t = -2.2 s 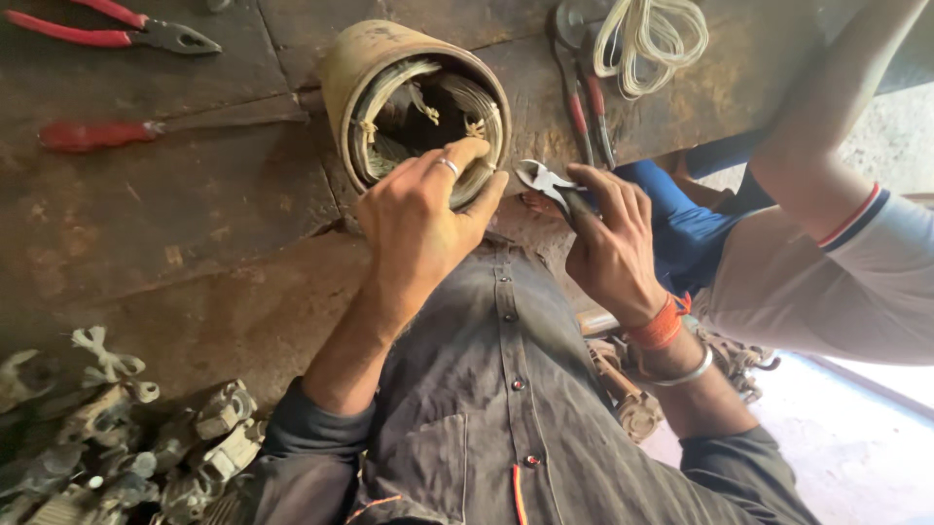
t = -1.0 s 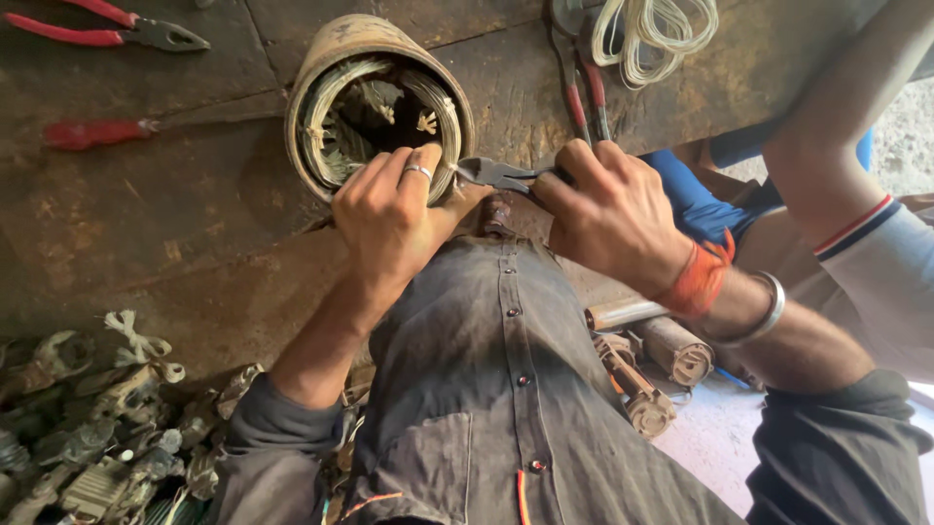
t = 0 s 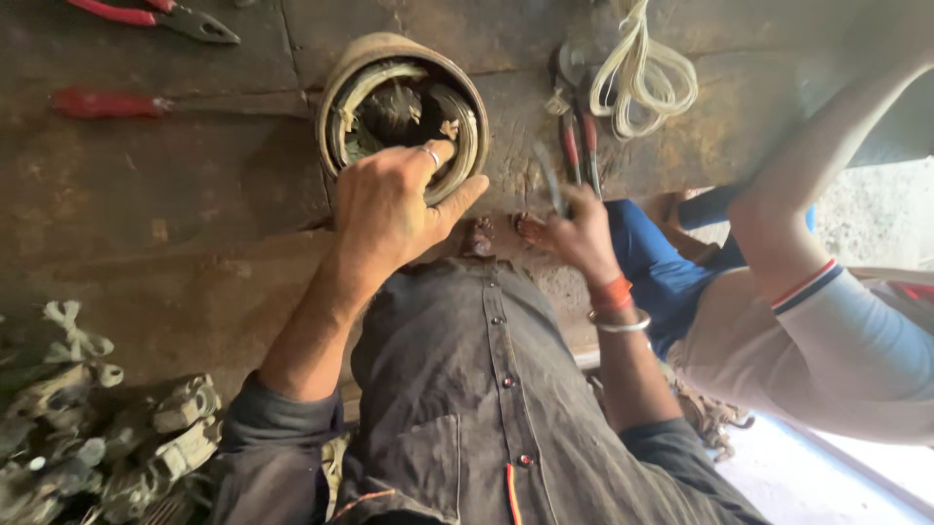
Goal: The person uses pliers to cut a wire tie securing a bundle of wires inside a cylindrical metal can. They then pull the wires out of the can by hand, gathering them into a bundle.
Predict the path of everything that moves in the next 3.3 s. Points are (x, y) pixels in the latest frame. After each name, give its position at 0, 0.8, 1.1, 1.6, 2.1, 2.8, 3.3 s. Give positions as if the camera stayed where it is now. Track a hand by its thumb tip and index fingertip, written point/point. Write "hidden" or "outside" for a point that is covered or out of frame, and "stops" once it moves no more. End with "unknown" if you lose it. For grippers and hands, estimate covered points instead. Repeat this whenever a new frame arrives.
cylindrical metal can: (403, 120) (433, 135) (430, 137) (412, 131) (428, 139) (432, 106) outside
small gray cutting pliers: (550, 178) (574, 156) stops
bundle of cream wires: (403, 128) (442, 160) (415, 154) (429, 137) (479, 220) (464, 159) (456, 127)
left hand: (486, 188)/(452, 161) (446, 171)/(370, 113) (416, 159)/(355, 124) (433, 152)/(356, 111) (464, 233)/(450, 191) (484, 223)/(481, 216) (434, 146)/(427, 125)
right hand: (555, 221)/(548, 201) (483, 206)/(486, 186) (497, 195)/(501, 189) (491, 155)/(521, 91) (497, 228)/(524, 153) (526, 181)/(515, 148) (496, 106)/(483, 97)

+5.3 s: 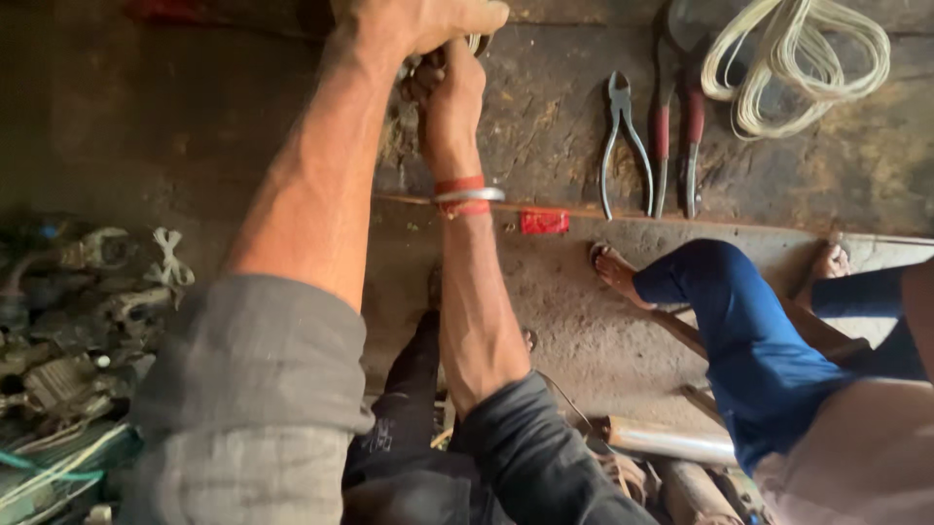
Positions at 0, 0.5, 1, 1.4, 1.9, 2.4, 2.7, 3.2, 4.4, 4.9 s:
cylindrical metal can: hidden hidden hidden outside outside outside (346, 51) (301, 7) (300, 21) (319, 17)
bundle of cream wires: (426, 66) (428, 90) (400, 120) (408, 122) (435, 92) (474, 214) (624, 298) (435, 101) (495, 260) (446, 99)
right hand: (454, 26)/(438, 66) (466, 61)/(435, 75) (418, 138)/(418, 136) (415, 144)/(421, 144) (441, 90)/(441, 99) (537, 275)/(533, 274) (576, 319)/(591, 327) (393, 128)/(402, 125) (549, 296)/(557, 297) (382, 112)/(399, 119)

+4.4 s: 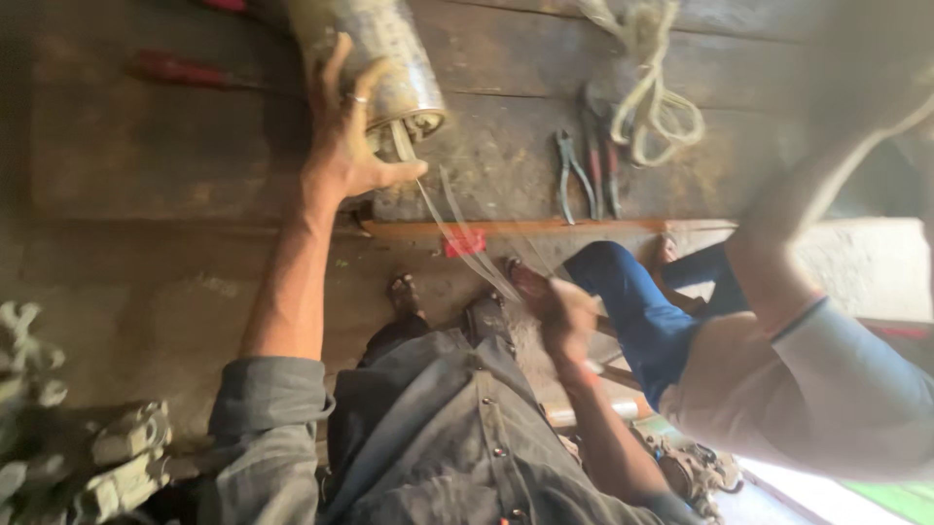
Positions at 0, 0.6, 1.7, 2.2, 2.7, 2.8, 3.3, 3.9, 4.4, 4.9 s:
cylindrical metal can: (372, 61) (383, 63) (395, 77) (382, 63) (380, 50) (374, 56) (365, 42) (376, 59) (375, 50) (375, 59)
bundle of cream wires: (489, 262) (473, 132) (584, 174) (488, 147) (495, 152) (479, 150) (622, 303) (456, 133) (565, 217) (623, 190)
left hand: (414, 169)/(382, 65) (408, 168)/(395, 59) (420, 170)/(408, 67) (411, 167)/(398, 59) (416, 126)/(393, 53) (415, 122)/(393, 55) (421, 138)/(391, 70) (418, 127)/(393, 72) (416, 117)/(391, 63) (418, 124)/(385, 90)
right hand: (541, 280)/(542, 283) (422, 138)/(423, 148) (547, 161)/(533, 165) (433, 140)/(436, 150) (441, 116)/(434, 135) (437, 124)/(430, 148) (663, 344)/(646, 360) (425, 160)/(428, 180) (595, 265)/(583, 290) (704, 237)/(658, 272)

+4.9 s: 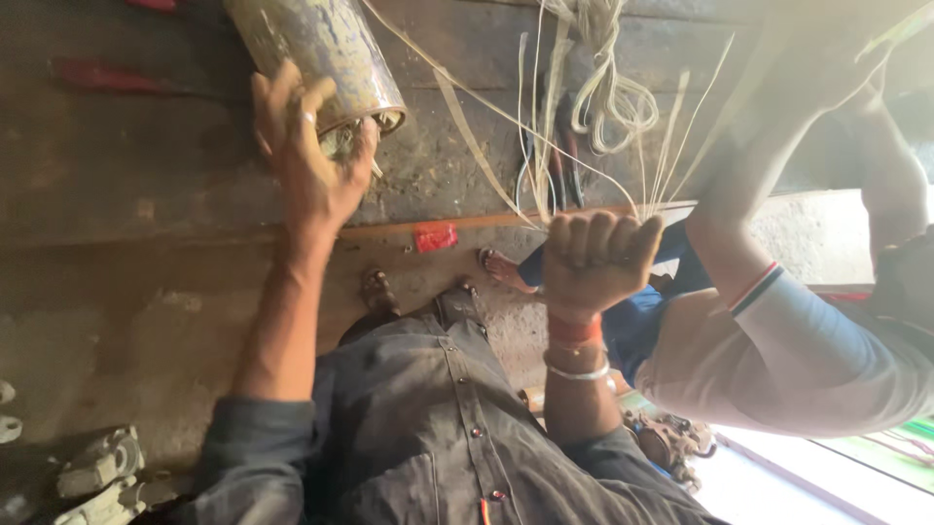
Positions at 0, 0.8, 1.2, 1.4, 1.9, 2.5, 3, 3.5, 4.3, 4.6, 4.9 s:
cylindrical metal can: (321, 61) (319, 82) (323, 89) (312, 41) (321, 37) (311, 52) (315, 63) (318, 68) (319, 55) (328, 48) (316, 50)
bundle of cream wires: (584, 182) (603, 220) (510, 101) (431, 93) (438, 99) (423, 102) (425, 107) (417, 104) (416, 125) (424, 153) (460, 216)
left hand: (373, 127)/(336, 93) (465, 137)/(466, 170) (372, 58)/(356, 55) (412, 81)/(383, 60) (386, 70)/(382, 62) (386, 72)/(384, 65) (382, 65)/(382, 58) (376, 55)/(376, 53) (377, 15)/(363, 32) (376, 21)/(359, 26) unknown
right hand: (663, 225)/(622, 262) (688, 261)/(639, 294) (462, 106)/(460, 138) (388, 137)/(380, 159) (388, 136)/(386, 170) (386, 147)/(386, 185) (397, 160)/(396, 190) (393, 153)/(397, 189) (420, 174)/(416, 211) (436, 195)/(423, 219) (499, 249)/(485, 278)

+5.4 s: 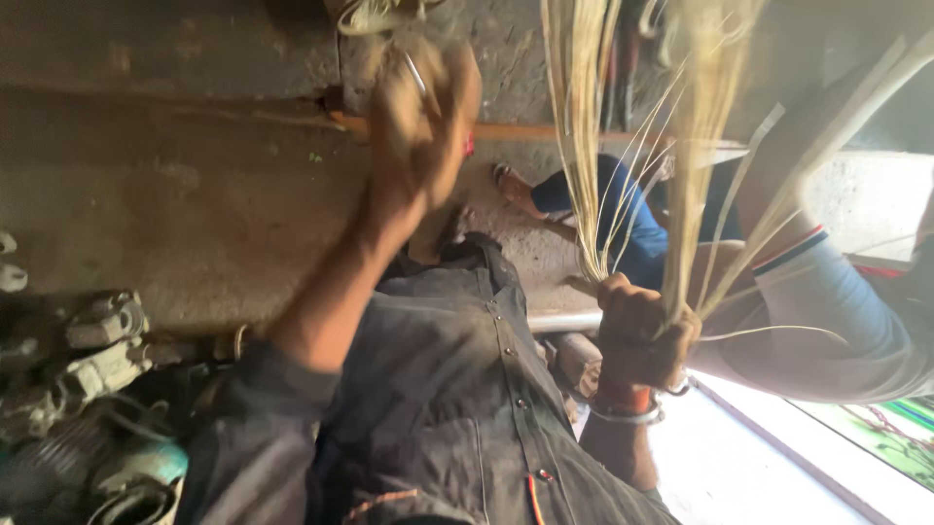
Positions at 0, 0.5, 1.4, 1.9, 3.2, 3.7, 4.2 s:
bundle of cream wires: (635, 190) (503, 204) (405, 260) (387, 214) (396, 248) (420, 285) (529, 266)
left hand: (476, 104)/(460, 131) (467, 172)/(464, 167) (464, 308)/(493, 271) (413, 224)/(389, 228) (412, 244)/(375, 227) (386, 262)/(407, 267) (369, 183)/(378, 169)
right hand: (682, 321)/(641, 336) (644, 268)/(586, 306) (506, 264)/(491, 277) (529, 229)/(511, 234) (553, 223)/(484, 225) (563, 242)/(549, 255) (667, 250)/(648, 270)

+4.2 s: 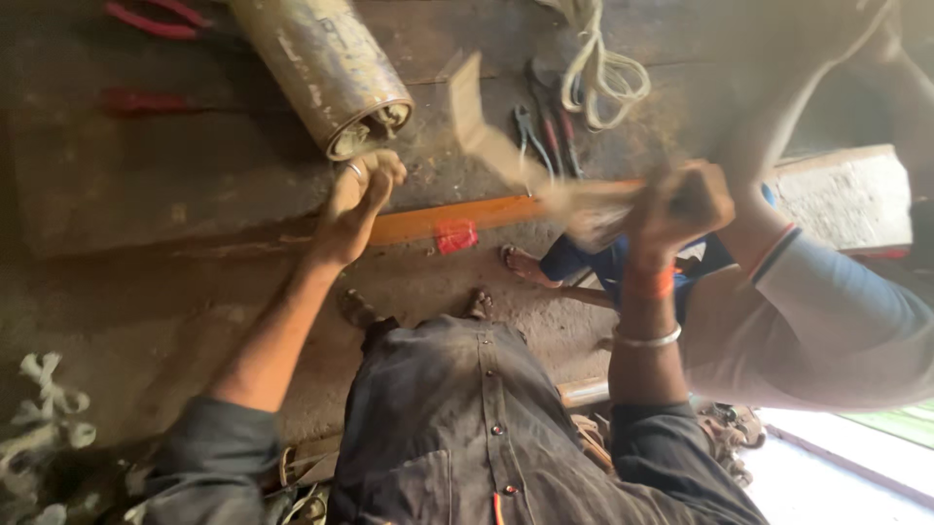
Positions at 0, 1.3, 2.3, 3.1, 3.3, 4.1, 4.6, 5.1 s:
cylindrical metal can: (324, 70) (319, 69) (319, 70) (324, 62) (327, 60) (313, 40) (303, 21) (315, 39)
bundle of cream wires: (547, 190) (588, 30) stops
left hand: (399, 184)/(403, 179) (386, 101)/(298, 87) (370, 94)/(282, 87) (374, 89)/(285, 79) (362, 94)/(286, 73) (364, 103)/(285, 70) (364, 100)/(287, 65) (374, 111)/(293, 77)
right hand: (662, 148)/(655, 177) (513, 235)/(518, 235) (477, 239)/(482, 233) (475, 243)/(479, 234) (476, 242)/(481, 236) (396, 146)/(397, 146) (375, 103)/(377, 93) (445, 215)/(441, 206)

